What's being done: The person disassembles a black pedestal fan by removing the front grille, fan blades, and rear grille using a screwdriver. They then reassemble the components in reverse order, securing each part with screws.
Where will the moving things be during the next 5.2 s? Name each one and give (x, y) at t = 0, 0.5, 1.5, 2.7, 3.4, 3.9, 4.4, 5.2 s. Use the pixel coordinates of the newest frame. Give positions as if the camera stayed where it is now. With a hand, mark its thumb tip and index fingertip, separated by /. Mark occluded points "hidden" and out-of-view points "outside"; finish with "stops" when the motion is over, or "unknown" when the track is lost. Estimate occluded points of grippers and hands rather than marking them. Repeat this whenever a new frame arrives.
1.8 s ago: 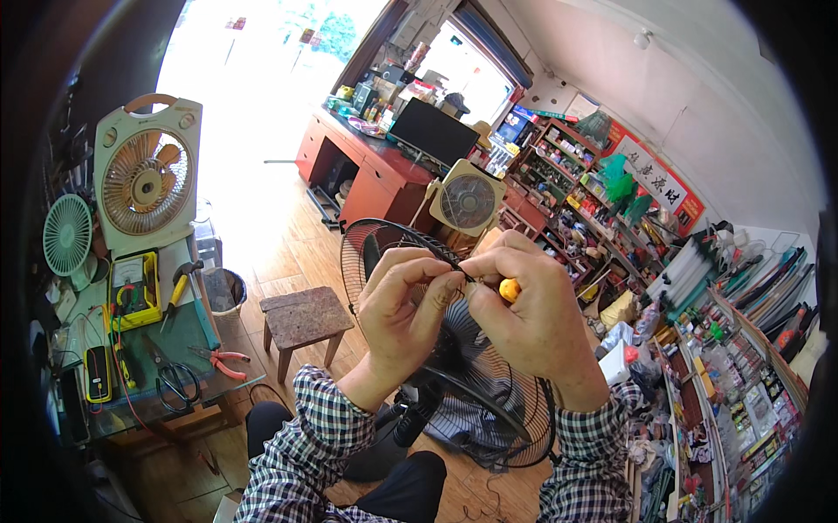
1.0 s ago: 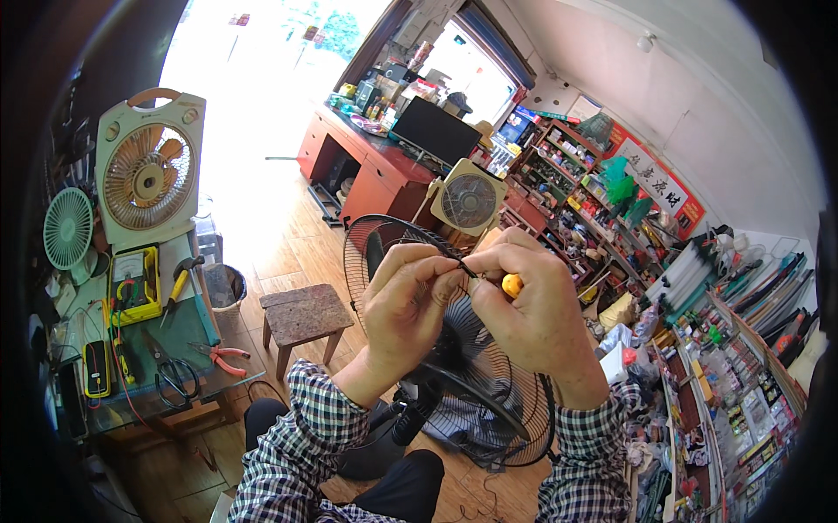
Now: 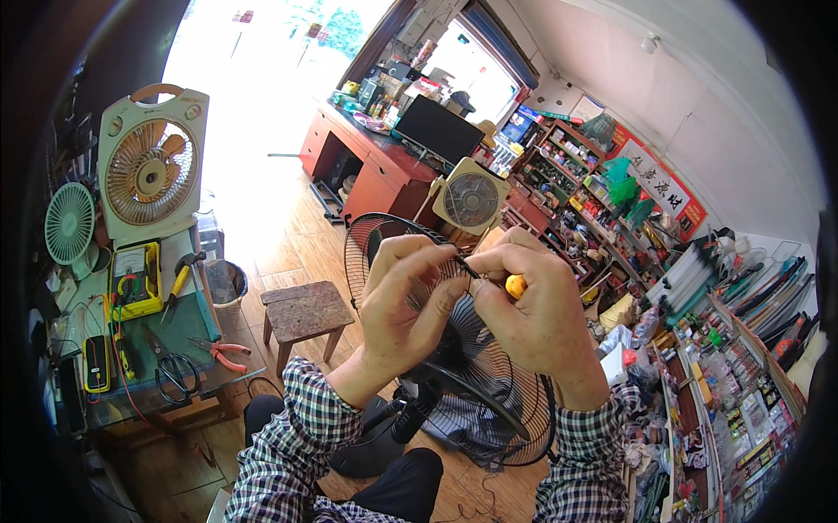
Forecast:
yellow-handled screwdriver: (515, 285) (516, 288) (608, 357) (474, 499) (487, 412) (482, 407) (479, 405) (452, 403)
black three-blade fan propeller: (429, 360) (429, 360) (429, 360) (429, 360) (439, 375) (420, 369) (419, 363) (455, 352)
black blade cap nut: hidden hidden (410, 387) (407, 376) (406, 370) (404, 362) (404, 354) hidden
left hand: (462, 278)/(449, 259) (460, 281)/(451, 262) (356, 362)/(355, 354) (417, 392)/(401, 365) (415, 389)/(397, 365) (416, 376)/(395, 361) (407, 354)/(403, 361) (384, 344)/(391, 360)
right hand: (478, 284)/(473, 268) (479, 287)/(474, 270) (560, 349)/(561, 312) (453, 496)/(451, 469) (462, 391)/(465, 386) (461, 384)/(461, 382) (457, 382)/(457, 378) (435, 377)/(440, 371)

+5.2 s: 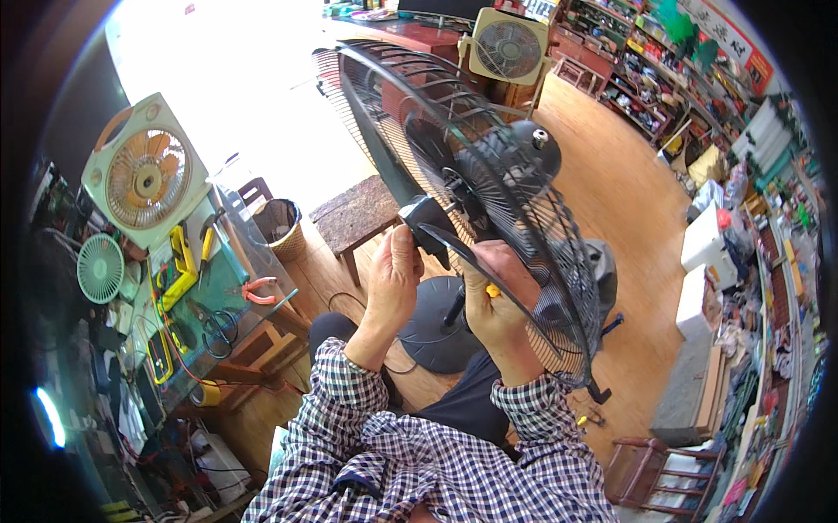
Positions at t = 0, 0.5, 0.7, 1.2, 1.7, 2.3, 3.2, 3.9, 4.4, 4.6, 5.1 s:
yellow-handled screwdriver: (492, 290) (490, 289) (489, 289) (487, 288) (519, 281) (522, 281) (515, 286) (512, 286) (516, 285) stops
left hand: (399, 229)/(421, 245) (385, 228)/(407, 246) (384, 227)/(408, 242) (394, 225)/(413, 248) (435, 251)/(421, 231) (432, 238)/(415, 220) (426, 241)/(415, 229) (426, 245)/(411, 228) (421, 239)/(418, 233) (423, 242)/(411, 230) (427, 247)/(419, 235)
right hand: (463, 257)/(470, 249) (453, 263)/(458, 252) (457, 260)/(464, 250) (460, 262)/(468, 254) (490, 247)/(492, 248) (490, 250)/(493, 247) (485, 257)/(489, 252) (479, 259)/(482, 241) (482, 256)/(484, 238) (485, 255)/(485, 239) (490, 256)/(489, 239)

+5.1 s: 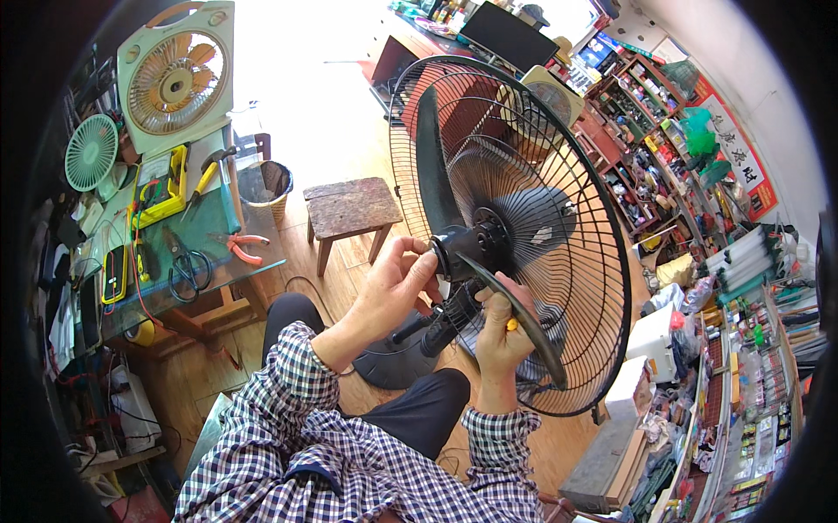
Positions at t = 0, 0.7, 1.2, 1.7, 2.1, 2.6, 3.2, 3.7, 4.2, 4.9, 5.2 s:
yellow-handled screwdriver: (512, 324) (520, 330) (519, 338) (484, 341) hidden hidden hidden hidden hidden hidden hidden
black three-blade fan propeller: (460, 252) (460, 258) (450, 268) (380, 254) (371, 294) (400, 375) (428, 426) (496, 437) (530, 495) outside hidden
black blade cap nut: (435, 256) (404, 255) hidden hidden hidden hidden (435, 415) (501, 435) (530, 495) hidden hidden
left hand: (437, 264)/(428, 250) (402, 249)/(409, 244) (429, 218)/(435, 220) (374, 189)/(392, 201) (339, 241)/(356, 252) (374, 397)/(362, 394) (448, 426)/(443, 414) (500, 432)/(512, 427) (489, 432)/(497, 431) (389, 349)/(390, 345) (391, 348)/(392, 343)
right hand: (493, 291)/(496, 276) (503, 297)/(501, 281) (496, 307)/(495, 292) (449, 327)/(456, 297) (430, 354)/(400, 336) (397, 431)/(416, 403) (410, 479)/(437, 461) (464, 480)/(492, 471) (493, 510)/(510, 513) outside (455, 503)/(455, 509)

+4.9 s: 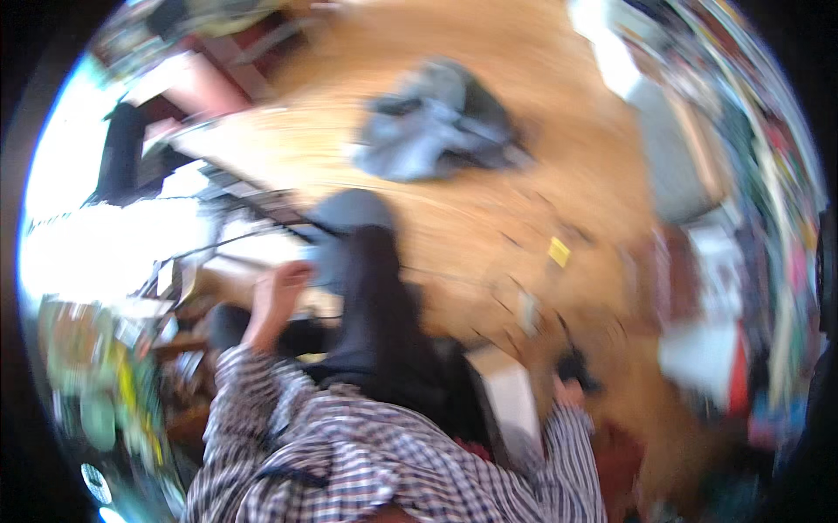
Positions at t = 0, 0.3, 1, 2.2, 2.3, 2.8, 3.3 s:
black grille locking ring: (116, 203) (116, 203) (116, 203) (133, 181) stops
left hand: (308, 272)/(309, 266) (304, 272)/(305, 265) (210, 206)/(204, 193) (176, 171)/(155, 181) (171, 169)/(156, 184) (142, 168)/(175, 180) (176, 178)/(143, 176)
right hand: (555, 371)/(565, 380) (557, 328)/(566, 332) (488, 230)/(498, 207) (248, 190)/(265, 162) (261, 187)/(275, 159) (286, 187)/(295, 141) (274, 185)/(281, 163)

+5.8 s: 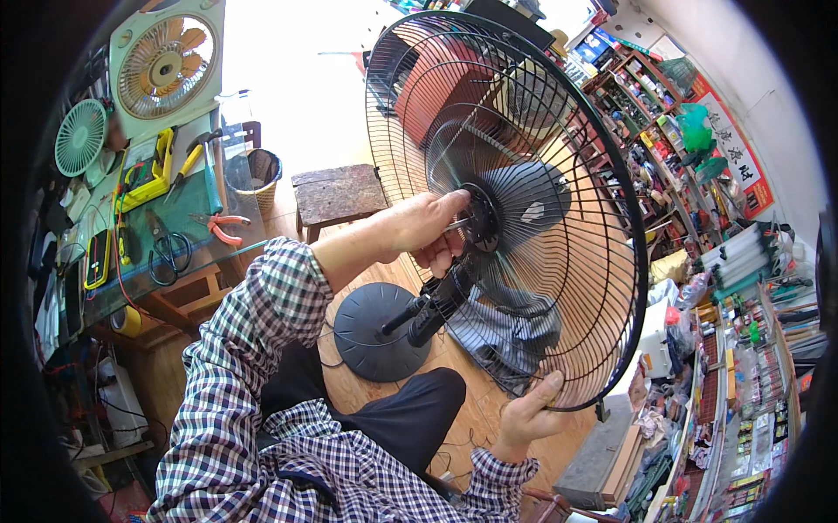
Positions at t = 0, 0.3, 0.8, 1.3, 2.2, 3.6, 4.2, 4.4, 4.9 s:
black wire rear fan grille: (482, 217) (485, 215) (484, 215) (484, 215) (484, 216) (489, 227) stops
black grille locking ring: (473, 220) (475, 218) (476, 217) (475, 216) (473, 218) (478, 227) stops
left hand: (468, 206)/(447, 232) (483, 239)/(464, 193) (478, 240)/(465, 190) (481, 238)/(458, 200) (483, 243)/(453, 202) (484, 248)/(461, 206) (476, 227)/(455, 217) (487, 259)/(468, 205) (475, 200)/(473, 229)
right hand: (561, 374)/(562, 357) (560, 374)/(559, 357) (559, 374)/(556, 359) (559, 373)/(560, 357) (562, 372)/(559, 356) (571, 389)/(571, 370) (572, 395)/(577, 380) (567, 395)/(577, 380) (575, 390)/(576, 374)

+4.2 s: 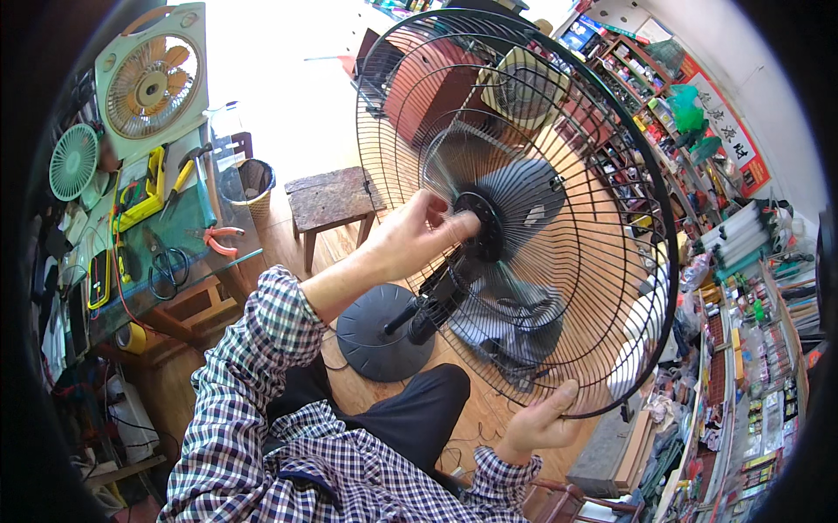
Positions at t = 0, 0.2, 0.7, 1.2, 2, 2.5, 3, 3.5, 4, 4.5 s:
yellow-handled screwdriver: hidden hidden hidden hidden hidden hidden hidden hidden (598, 459) outside
black wire rear fan grille: (482, 226) (480, 228) (481, 223) (477, 227) (473, 224) (472, 224) (465, 224) (403, 248) (482, 306) (648, 430)
black grille locking ring: (470, 229) (471, 231) (469, 226) (464, 228) (462, 228) (459, 227) (451, 228) (386, 246) (379, 445) (460, 427)
left hand: (466, 222)/(446, 213) (479, 253)/(457, 201) (464, 195)/(465, 224) (459, 194)/(455, 230) (477, 224)/(445, 210) (464, 216)/(449, 217) (460, 215)/(452, 223) (399, 255)/(386, 232) (359, 486)/(388, 382) (466, 444)/(465, 389)
right hand: (572, 384)/(578, 369) (567, 385)/(577, 369) (575, 379)/(575, 363) (570, 380)/(572, 366) (568, 379)/(570, 365) (570, 379)/(572, 364) (565, 380)/(567, 366) (541, 398)/(541, 383) (631, 438)/(620, 425) outside

